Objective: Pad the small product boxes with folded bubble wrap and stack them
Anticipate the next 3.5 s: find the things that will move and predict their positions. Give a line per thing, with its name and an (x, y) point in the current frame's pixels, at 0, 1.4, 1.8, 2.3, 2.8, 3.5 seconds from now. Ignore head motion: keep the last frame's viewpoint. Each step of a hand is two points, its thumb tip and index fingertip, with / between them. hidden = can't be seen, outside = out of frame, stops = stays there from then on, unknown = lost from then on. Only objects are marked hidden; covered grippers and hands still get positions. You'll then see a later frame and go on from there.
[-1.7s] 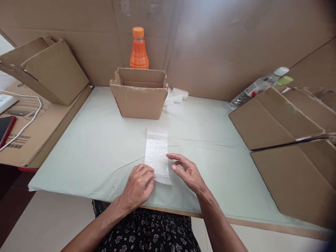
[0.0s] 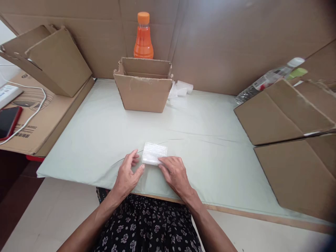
cardboard box with red snack packets: (144, 85) (153, 131) (154, 140) (154, 136) (188, 127) (245, 126)
bubble wrap sheet: (154, 154) (229, 137) (153, 121) (153, 127) (187, 120) (240, 125)
left hand: (143, 163)/(138, 150) (140, 147)/(154, 146) (126, 153)/(134, 150) (117, 153)/(106, 135) (158, 134)/(154, 123) (217, 134)/(198, 117)
right hand: (160, 164)/(156, 160) (227, 146)/(231, 140) (155, 126)/(163, 130) (216, 130)/(213, 123) (190, 152)/(198, 139) (231, 157)/(268, 142)

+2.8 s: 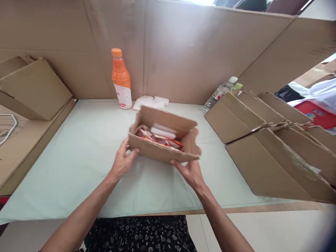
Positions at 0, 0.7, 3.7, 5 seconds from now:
cardboard box with red snack packets: (164, 137) (202, 131) (217, 115) (217, 115)
cardboard box with white product carton: (32, 89) hidden (76, 136) (129, 120)
bubble wrap sheet: (163, 131) (205, 129) hidden hidden
left hand: (138, 147)/(134, 137) (189, 139)/(173, 126) (56, 162)/(52, 143) (120, 141)/(111, 138)
right hand: (170, 159)/(175, 146) (204, 157)/(227, 140) unknown

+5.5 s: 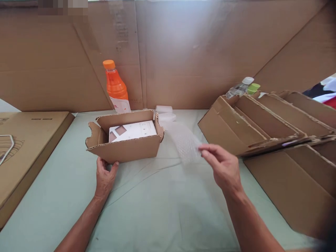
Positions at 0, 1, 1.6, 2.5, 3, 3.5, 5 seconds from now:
clear bubble wrap strip: (185, 141) (165, 240) (165, 227) outside outside outside (113, 213)
white bubble wrap pouch: hidden hidden (186, 109) (149, 187) (143, 182) (137, 183) (137, 179)
left hand: (118, 160)/(108, 154) (149, 211)/(153, 205) (150, 210)/(153, 204) (128, 210)/(131, 202) (119, 206)/(115, 186) (115, 204)/(108, 183) (90, 229)/(91, 203)
right hand: (201, 150)/(199, 150) (170, 225)/(162, 212) (194, 128)/(190, 124) (173, 199)/(176, 177) (161, 184)/(166, 176) (157, 176)/(158, 169) (129, 209)/(126, 197)

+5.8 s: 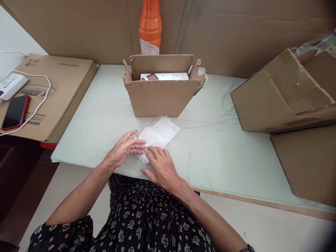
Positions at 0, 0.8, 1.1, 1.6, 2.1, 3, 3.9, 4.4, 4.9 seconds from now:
clear bubble wrap strip: (156, 139) (159, 139) (156, 147) (156, 143) (150, 154) (156, 152) (160, 53) (150, 77) hidden
white bubble wrap pouch: (162, 133) (160, 137) (156, 146) (156, 144) (150, 154) (156, 153) (164, 58) (152, 80) hidden
left hand: (138, 136)/(137, 130) (149, 146)/(152, 134) (145, 159)/(155, 145) (142, 149)/(137, 136) (154, 159)/(151, 144) (154, 147)/(153, 132) (127, 67)/(118, 57) (132, 82)/(132, 71) (134, 87)/(134, 73)
right hand: (146, 163)/(145, 152) (159, 159)/(155, 151) (158, 160)/(156, 154) (160, 150)/(158, 145) (156, 162)/(157, 147) (161, 158)/(156, 147) (159, 38)/(160, 49) (147, 66)/(155, 72) unknown

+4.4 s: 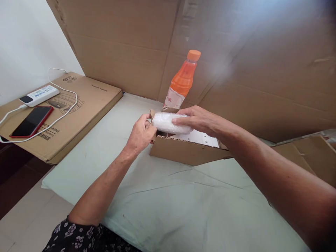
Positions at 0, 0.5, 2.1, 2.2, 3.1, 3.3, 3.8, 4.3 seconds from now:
cardboard box with white product carton: (188, 142) (191, 145) (234, 207) (228, 211) outside outside outside outside
clear bubble wrap strip: (171, 123) hidden (195, 165) (189, 169) outside outside outside outside
white bubble wrap pouch: (171, 123) hidden (195, 165) (189, 169) outside outside outside outside
small pile of bubble wrap pieces: (221, 131) (221, 131) (221, 131) (221, 131) (221, 131) (221, 131) (221, 131) (216, 121)
left hand: (156, 129)/(157, 117) (156, 134)/(159, 121) (194, 201)/(194, 172) (186, 205)/(185, 177) (224, 241)/(227, 232) (223, 239)/(223, 231) (225, 171)/(233, 167) (207, 130)/(206, 130)

